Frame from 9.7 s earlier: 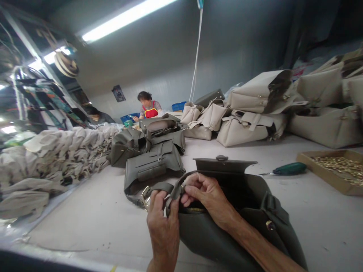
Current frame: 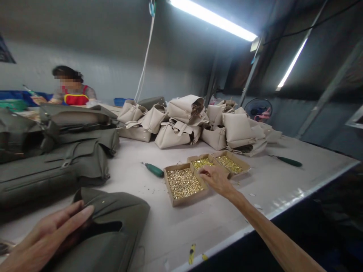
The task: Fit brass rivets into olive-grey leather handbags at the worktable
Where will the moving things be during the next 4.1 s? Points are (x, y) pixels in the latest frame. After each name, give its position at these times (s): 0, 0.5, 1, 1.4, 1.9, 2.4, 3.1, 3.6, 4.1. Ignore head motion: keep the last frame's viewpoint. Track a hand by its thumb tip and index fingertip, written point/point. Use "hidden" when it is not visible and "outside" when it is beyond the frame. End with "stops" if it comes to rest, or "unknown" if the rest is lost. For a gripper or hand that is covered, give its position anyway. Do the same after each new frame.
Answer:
olive-grey leather handbag: hidden (105, 230) (104, 232) (90, 242) (75, 260) (78, 266) (87, 262) (89, 257) (94, 243)
small brass rivet cap: hidden hidden hidden (147, 179) (90, 201) (96, 204) hidden hidden hidden
right hand: (201, 174)/(199, 176) (185, 177)/(182, 179) (183, 175)/(182, 177) (149, 180)/(149, 182) (95, 202)/(91, 207) (98, 204)/(97, 207) (98, 205)/(103, 216) (97, 208)/(103, 209) (97, 208)/(101, 211)

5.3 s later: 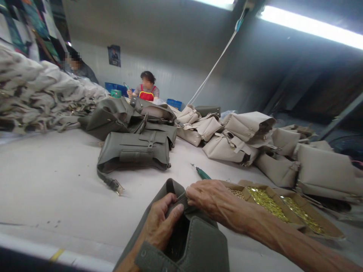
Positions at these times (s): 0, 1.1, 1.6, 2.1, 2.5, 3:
olive-grey leather handbag: (187, 236) outside (192, 269) (172, 255) (173, 236) (173, 228)
right hand: (192, 201)/(197, 207) (158, 226)/(162, 225) unknown

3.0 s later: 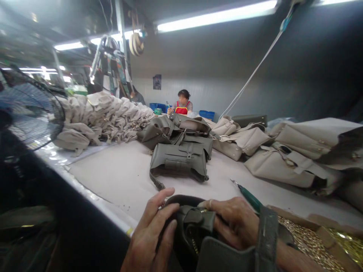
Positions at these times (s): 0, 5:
olive-grey leather handbag: (224, 242) (219, 217)
right hand: (207, 213)/(205, 225) (362, 258)/(361, 260)

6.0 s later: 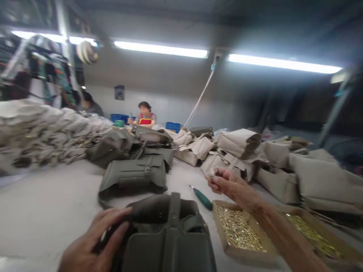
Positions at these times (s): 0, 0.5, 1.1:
olive-grey leather handbag: (162, 238) (176, 231) (175, 230)
small brass rivet post: (210, 178) (117, 205) (111, 209)
left hand: (126, 221)/(128, 211) (114, 213)/(115, 206) (112, 213)/(115, 209)
right hand: (211, 177)/(212, 179) (117, 204)/(124, 203) (110, 208)/(121, 208)

